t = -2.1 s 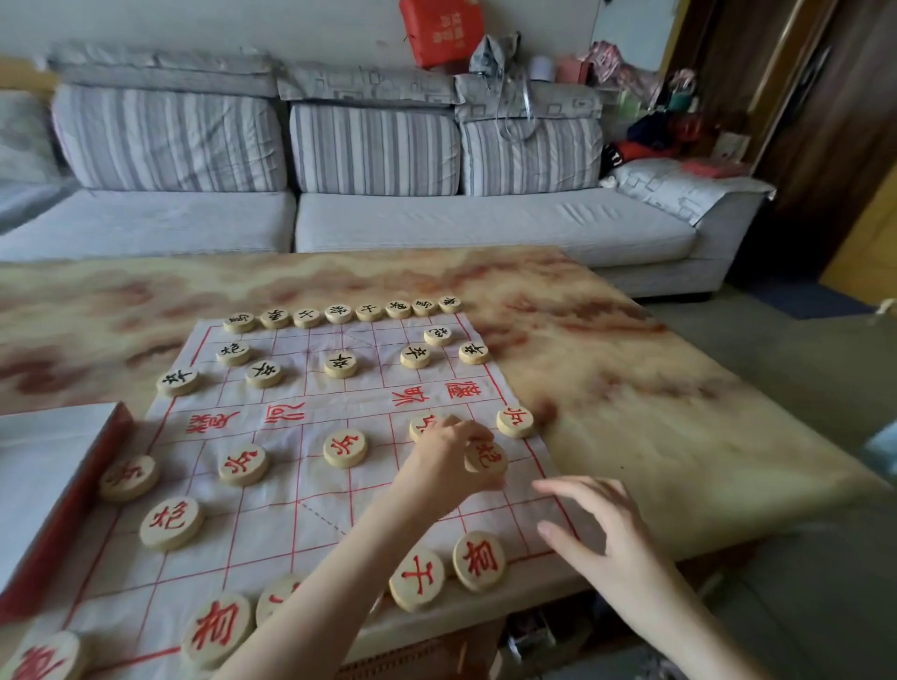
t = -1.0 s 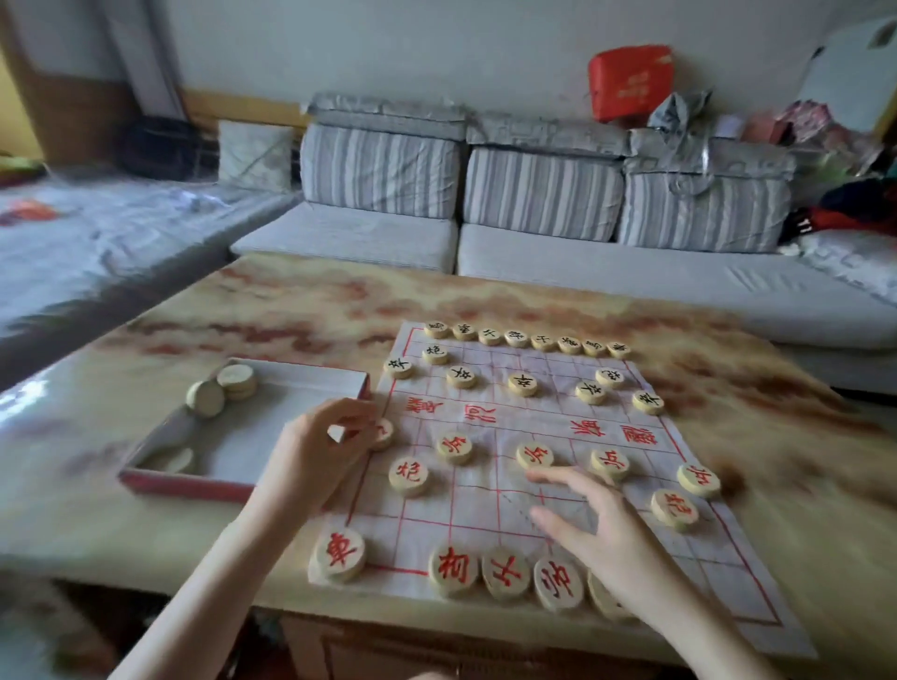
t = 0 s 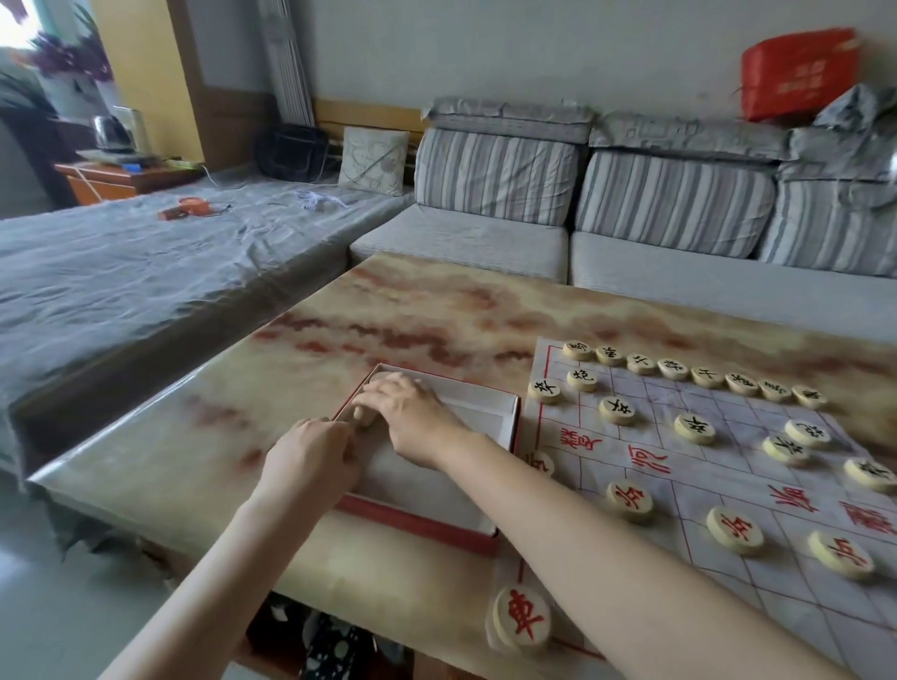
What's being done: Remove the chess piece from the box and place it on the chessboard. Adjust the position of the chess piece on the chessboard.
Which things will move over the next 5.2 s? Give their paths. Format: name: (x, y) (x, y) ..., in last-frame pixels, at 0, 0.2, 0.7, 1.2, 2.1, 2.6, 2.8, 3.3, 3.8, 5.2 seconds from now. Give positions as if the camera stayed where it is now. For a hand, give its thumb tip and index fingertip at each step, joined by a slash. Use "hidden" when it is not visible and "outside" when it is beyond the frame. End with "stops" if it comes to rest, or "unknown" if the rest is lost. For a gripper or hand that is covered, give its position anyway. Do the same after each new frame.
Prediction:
red horse chess piece: (363, 414) (393, 426) (419, 437) (462, 450) (606, 633) (577, 629) stops
red chariot chess piece: hidden hidden (383, 473) (401, 462) (517, 538) (573, 570) (786, 644) outside outside hidden
left hand: (347, 451)/(355, 440) (362, 453)/(372, 438) (397, 466)/(385, 447) (417, 474)/(404, 436) (524, 575)/(521, 497) (568, 609)/(568, 519) (740, 671)/(737, 571) outside outside (399, 395)/(401, 381)
right hand: (394, 413)/(356, 395) (431, 436)/(415, 438) (416, 451)/(409, 426) (458, 464)/(446, 427) (589, 670)/(574, 550) outside/(625, 563) outside/(860, 632) outside outside (497, 438)/(486, 408)

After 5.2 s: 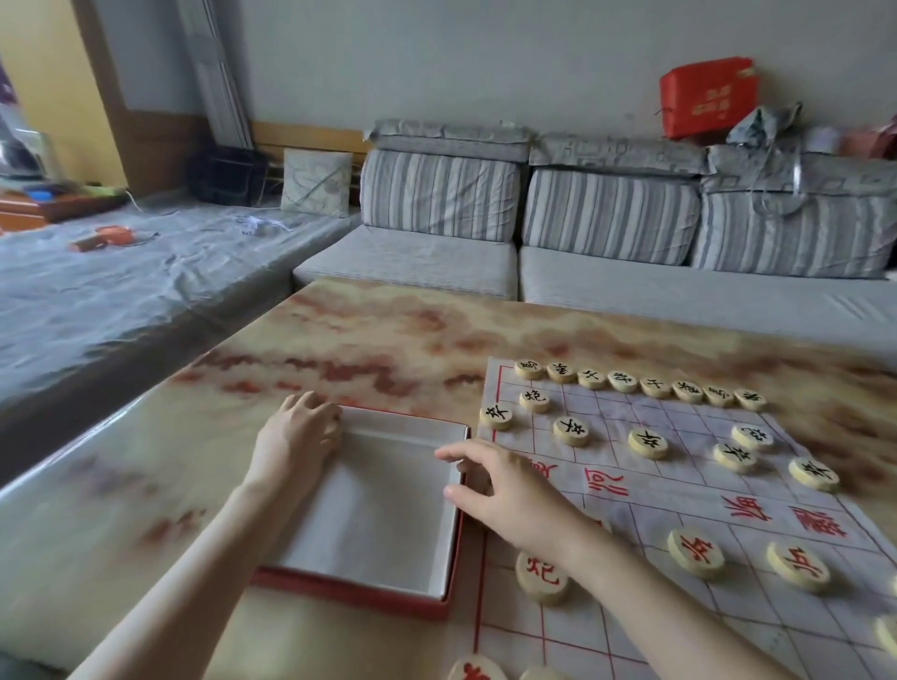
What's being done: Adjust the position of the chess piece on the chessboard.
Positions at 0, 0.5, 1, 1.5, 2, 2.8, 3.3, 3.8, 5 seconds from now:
black chariot chess piece: hidden (344, 506) (345, 528) (361, 499) (589, 542) (724, 629) (594, 499) (507, 355) (503, 365)
red horse chess piece: (322, 440) (322, 440) (321, 437) (464, 460) outside outside outside stops
left hand: (338, 437)/(340, 420) (343, 487)/(348, 477) (369, 551)/(357, 494) (383, 528)/(372, 481) (619, 584)/(600, 516) outside/(733, 593) (625, 535)/(602, 451) (518, 362)/(507, 340) (547, 395)/(571, 374)
right hand: (443, 481)/(430, 446) (410, 468)/(396, 441) (325, 454)/(317, 424) (442, 479)/(448, 425) outside/(848, 617) outside (797, 589)/(774, 536) (583, 440)/(566, 418) (663, 526)/(641, 485)

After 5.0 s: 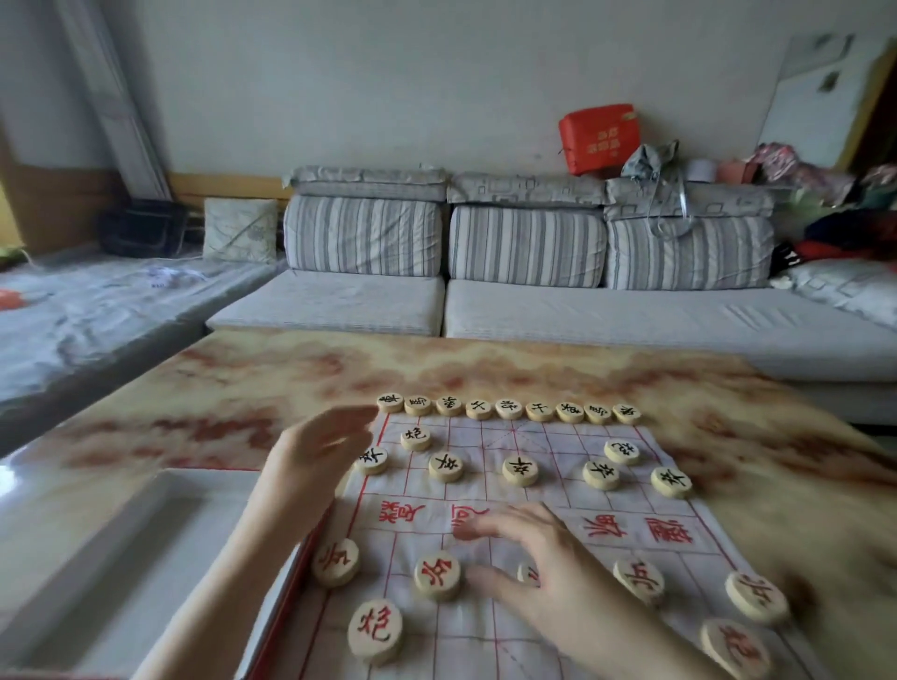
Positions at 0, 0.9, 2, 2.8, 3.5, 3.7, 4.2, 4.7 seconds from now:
left hand: (368, 439)/(385, 416) outside outside outside outside outside outside outside
right hand: (455, 565)/(442, 523) outside outside outside outside outside outside outside

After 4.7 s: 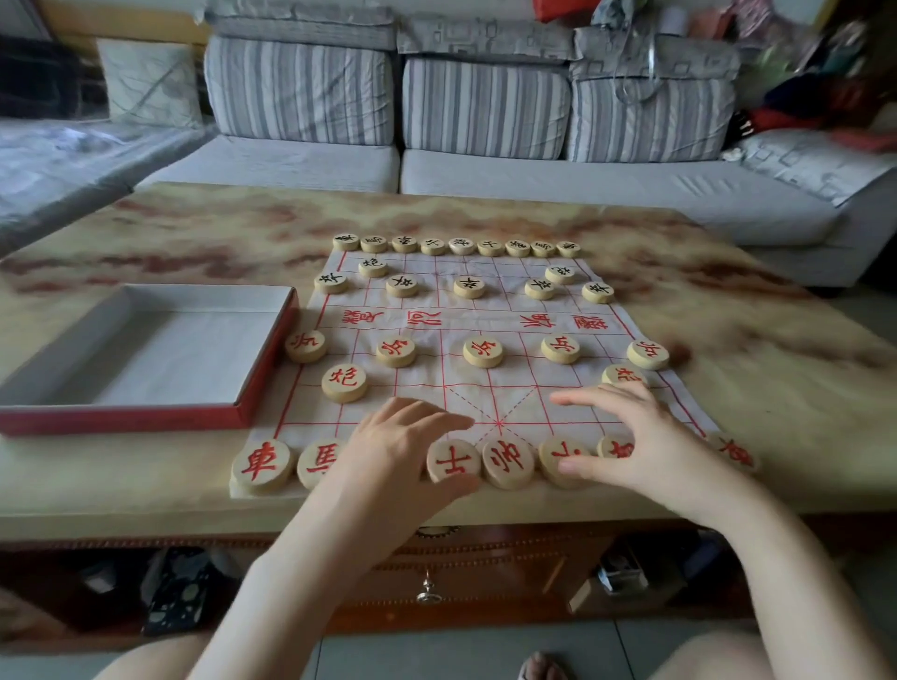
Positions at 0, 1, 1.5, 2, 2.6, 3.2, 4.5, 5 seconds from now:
red general chess piece: (509, 460) (505, 456) (507, 459) (505, 457) (491, 459) stops
left hand: (487, 479)/(480, 409) (531, 486)/(518, 412) (546, 489)/(518, 429) (544, 489)/(517, 428) (658, 473)/(637, 403) (658, 483)/(634, 422) (652, 483)/(628, 423) (651, 485)/(626, 424)
right hand: (552, 467)/(543, 392) (544, 494)/(534, 409) (549, 485)/(549, 429) (551, 484)/(548, 423) (674, 484)/(675, 422) (692, 477)/(661, 426) (730, 472)/(719, 403) (732, 478)/(720, 408)

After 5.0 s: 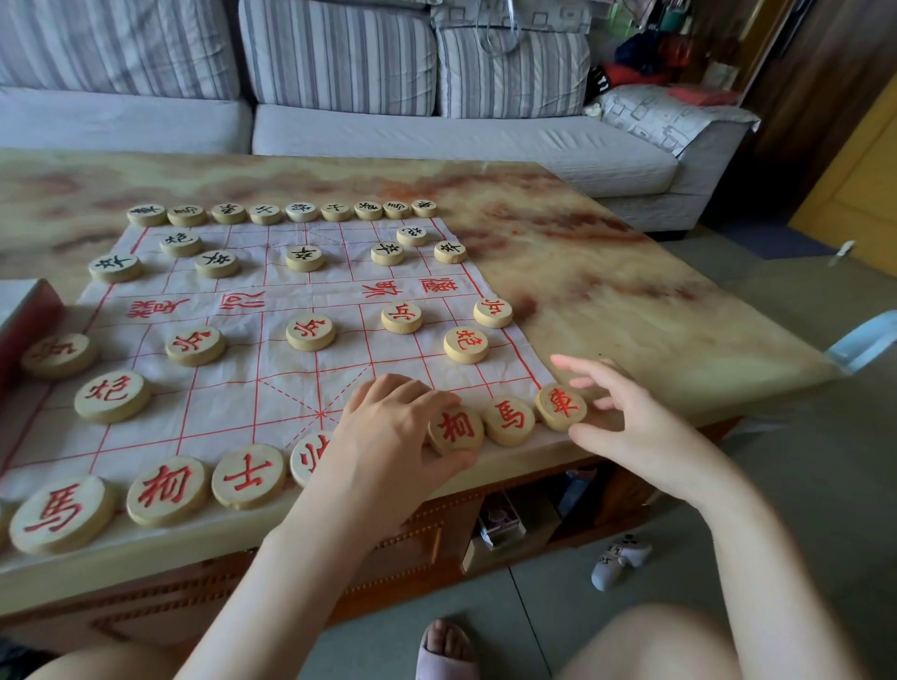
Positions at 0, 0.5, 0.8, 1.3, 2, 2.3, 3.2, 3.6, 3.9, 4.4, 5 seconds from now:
left hand: (480, 453)/(460, 392) (480, 452)/(461, 390) (480, 452)/(462, 388) (460, 391)/(448, 351) (500, 340)/(450, 318) (495, 346)/(458, 317) (496, 359)/(459, 324) (483, 366)/(476, 322) (491, 361)/(469, 321) (471, 337)/(449, 296) (313, 351)/(301, 299)
right hand: (563, 428)/(547, 360) (553, 438)/(541, 371) (558, 441)/(538, 376) (538, 337)/(532, 304) (509, 325)/(478, 292) (484, 319)/(487, 303) (476, 321)/(484, 297) (488, 327)/(485, 296) (479, 322)/(491, 299) (483, 311)/(495, 281) (387, 321)/(394, 278)

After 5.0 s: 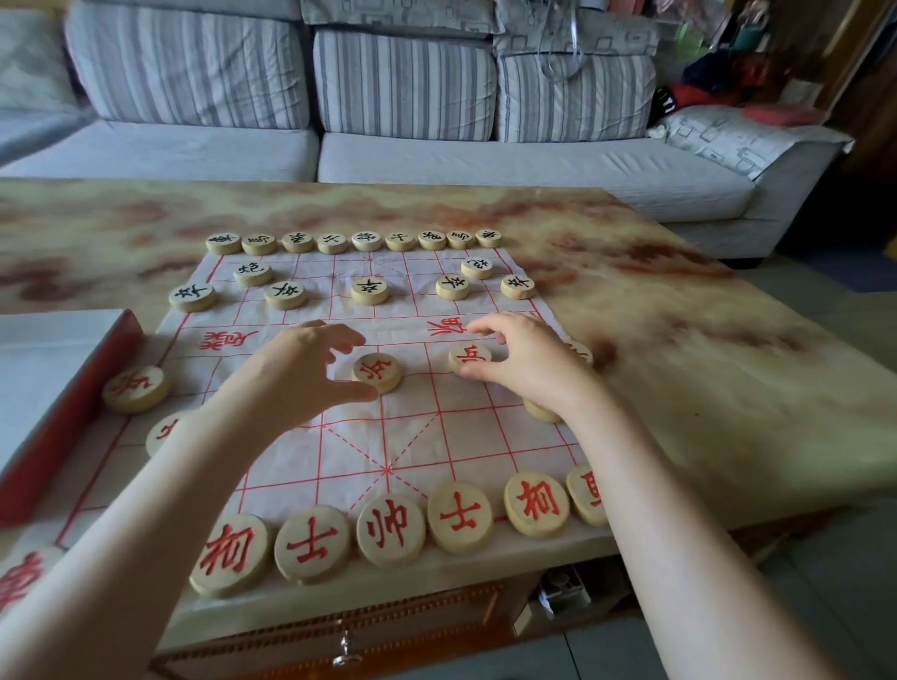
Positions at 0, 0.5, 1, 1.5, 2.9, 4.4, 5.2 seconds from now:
red soldier chess piece: (136, 388) (136, 388) (136, 388) (136, 388) hidden (157, 386) (181, 386)
red cannon chess piece: (168, 432) (168, 432) (168, 432) (168, 432) (189, 434) stops
left hand: (379, 396)/(368, 337) (377, 393)/(399, 346) (403, 392)/(389, 348) (402, 390)/(389, 344) (190, 463)/(186, 386) (89, 386)/(125, 335) (48, 369)/(74, 337)
right hand: (456, 365)/(464, 318) (457, 368)/(453, 328) (467, 372)/(457, 336) (477, 377)/(456, 338) (217, 399)/(261, 346) (130, 379)/(160, 335) (108, 415)/(150, 357)

